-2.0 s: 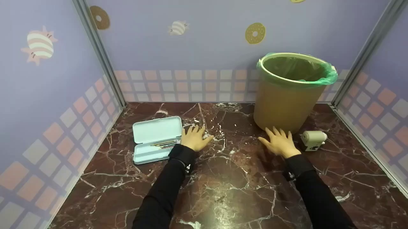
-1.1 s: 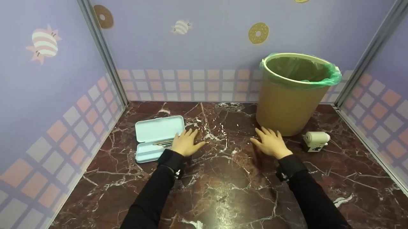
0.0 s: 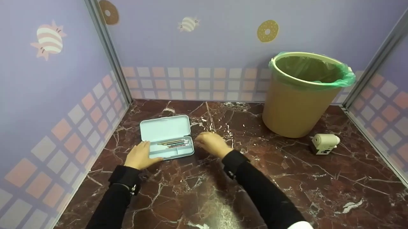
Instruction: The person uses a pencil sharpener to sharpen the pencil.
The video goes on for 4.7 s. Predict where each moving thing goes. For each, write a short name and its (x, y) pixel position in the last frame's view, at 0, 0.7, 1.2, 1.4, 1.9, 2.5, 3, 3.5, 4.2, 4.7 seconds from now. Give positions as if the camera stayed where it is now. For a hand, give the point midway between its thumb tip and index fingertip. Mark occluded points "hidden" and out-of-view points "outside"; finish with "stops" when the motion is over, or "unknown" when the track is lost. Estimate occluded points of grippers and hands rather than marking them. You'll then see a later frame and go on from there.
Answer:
red wooden pencil: hidden hidden hidden hidden hidden (175, 144) (179, 143) (197, 138) (228, 138) (246, 141)
left hand: (154, 148) (154, 148) (154, 147) (154, 148) (153, 148) (153, 147) (153, 148) (153, 147) (159, 146) (202, 135)
right hand: (194, 141) (188, 141) (187, 141) (188, 141) (188, 140) (187, 140) (190, 138) (204, 138) (234, 142) (248, 148)

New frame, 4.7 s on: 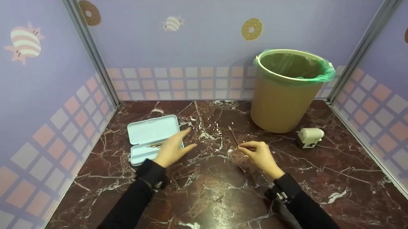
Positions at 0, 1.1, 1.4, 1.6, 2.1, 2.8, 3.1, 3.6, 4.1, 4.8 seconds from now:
red wooden pencil: (234, 138) (234, 143) (233, 143) (233, 144) (235, 149) (233, 152) (233, 153) (233, 153) (228, 153) (226, 153)
left hand: (190, 134) (232, 144) (232, 144) (230, 144) (227, 151) (226, 152) (223, 151) (222, 152) (217, 152) (215, 152)
right hand: (236, 145) (232, 153) (232, 153) (234, 152) (237, 146) (236, 150) (239, 150) (241, 151) (267, 141) (312, 132)

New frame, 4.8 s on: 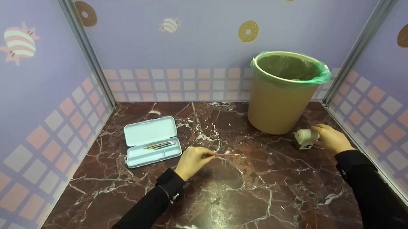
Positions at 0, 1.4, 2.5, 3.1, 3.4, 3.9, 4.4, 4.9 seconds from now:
cream hand-crank pencil sharpener: (305, 139) (273, 147) (238, 162) (239, 163) (239, 163) (238, 163) (239, 163) (234, 162)
left hand: (212, 153) (208, 153) (208, 157) (210, 157) (210, 157) (217, 158) (218, 157) (223, 155)
right hand: (308, 133) (275, 144) (241, 158) (242, 157) (241, 157) (240, 157) (240, 157) (236, 157)

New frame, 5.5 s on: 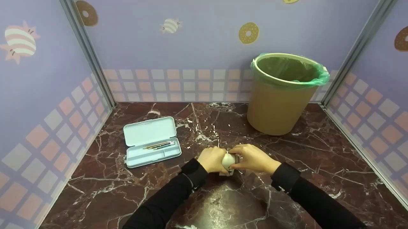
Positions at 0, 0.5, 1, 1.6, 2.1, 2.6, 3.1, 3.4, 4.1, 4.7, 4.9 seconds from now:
right hand: (227, 158) (231, 158) (237, 165) (237, 169) (239, 173) (241, 156) (239, 148) (238, 148) (237, 152) (238, 160) (238, 163)

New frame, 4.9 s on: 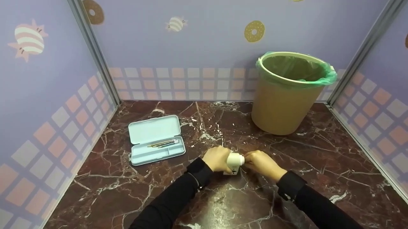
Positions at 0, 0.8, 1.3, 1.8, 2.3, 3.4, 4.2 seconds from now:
right hand: (241, 162) (242, 171) (243, 172) (244, 171) (246, 167) (246, 150) (242, 147)

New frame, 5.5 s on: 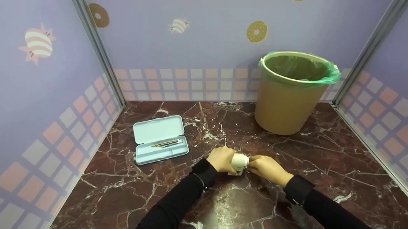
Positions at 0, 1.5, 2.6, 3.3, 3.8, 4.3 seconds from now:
right hand: (246, 166) (247, 172) (251, 158) (248, 148) (246, 151) (249, 161)

